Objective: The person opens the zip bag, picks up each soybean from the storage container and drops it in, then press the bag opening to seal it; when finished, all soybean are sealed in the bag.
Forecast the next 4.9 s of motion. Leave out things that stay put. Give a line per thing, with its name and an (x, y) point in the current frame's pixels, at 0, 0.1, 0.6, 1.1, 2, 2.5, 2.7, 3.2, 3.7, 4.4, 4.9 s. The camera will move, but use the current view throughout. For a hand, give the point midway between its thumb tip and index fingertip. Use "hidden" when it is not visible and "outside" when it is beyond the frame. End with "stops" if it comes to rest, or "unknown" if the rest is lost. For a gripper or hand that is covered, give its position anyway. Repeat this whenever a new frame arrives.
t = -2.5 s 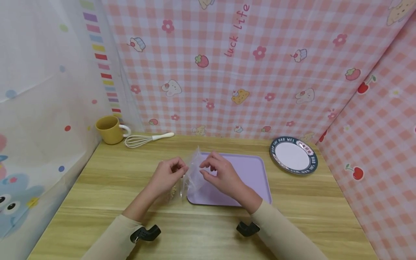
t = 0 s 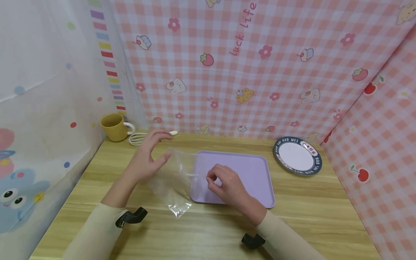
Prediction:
clear plastic zip bag with soybeans: (179, 182) (180, 182) (184, 186) (187, 190) (202, 186) stops
left hand: (174, 147) (173, 148) (171, 153) (169, 151) (174, 158) (183, 160) (184, 162) (181, 159) (181, 160) (183, 161) (185, 162)
right hand: (208, 177) (208, 176) (212, 173) (218, 167) (227, 157) (227, 159) (227, 159) stops

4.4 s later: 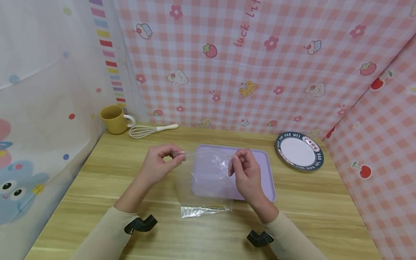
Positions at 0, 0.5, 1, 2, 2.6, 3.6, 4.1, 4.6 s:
left hand: (184, 156) (186, 156) (188, 157) (190, 159) (192, 160) (192, 161) stops
right hand: (231, 157) (231, 157) (230, 158) (229, 159) (229, 160) (227, 162) (225, 162) (221, 163)

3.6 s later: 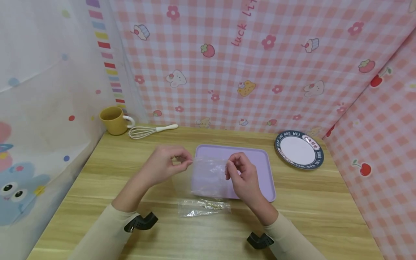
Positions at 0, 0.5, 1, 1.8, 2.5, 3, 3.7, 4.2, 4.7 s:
clear plastic zip bag with soybeans: (203, 185) (203, 185) (204, 186) (205, 188) (205, 189) (206, 191) stops
left hand: (191, 161) (190, 162) (189, 163) (191, 165) (198, 167) (205, 169) (205, 169) (201, 169) (197, 168)
right hand: (226, 162) (223, 162) (219, 163) (216, 165) (212, 168) (209, 170) (210, 170) (211, 170) (216, 170)

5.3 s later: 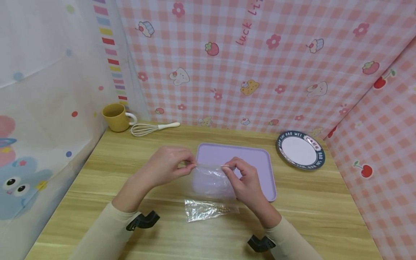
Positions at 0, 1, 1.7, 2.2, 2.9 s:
clear plastic zip bag with soybeans: (209, 190) (198, 184) (176, 176) (164, 171) (166, 171)
left hand: (194, 165) (175, 155) (158, 142) (150, 137) (153, 140)
right hand: (222, 168) (215, 160) (196, 149) (186, 146) (188, 144)

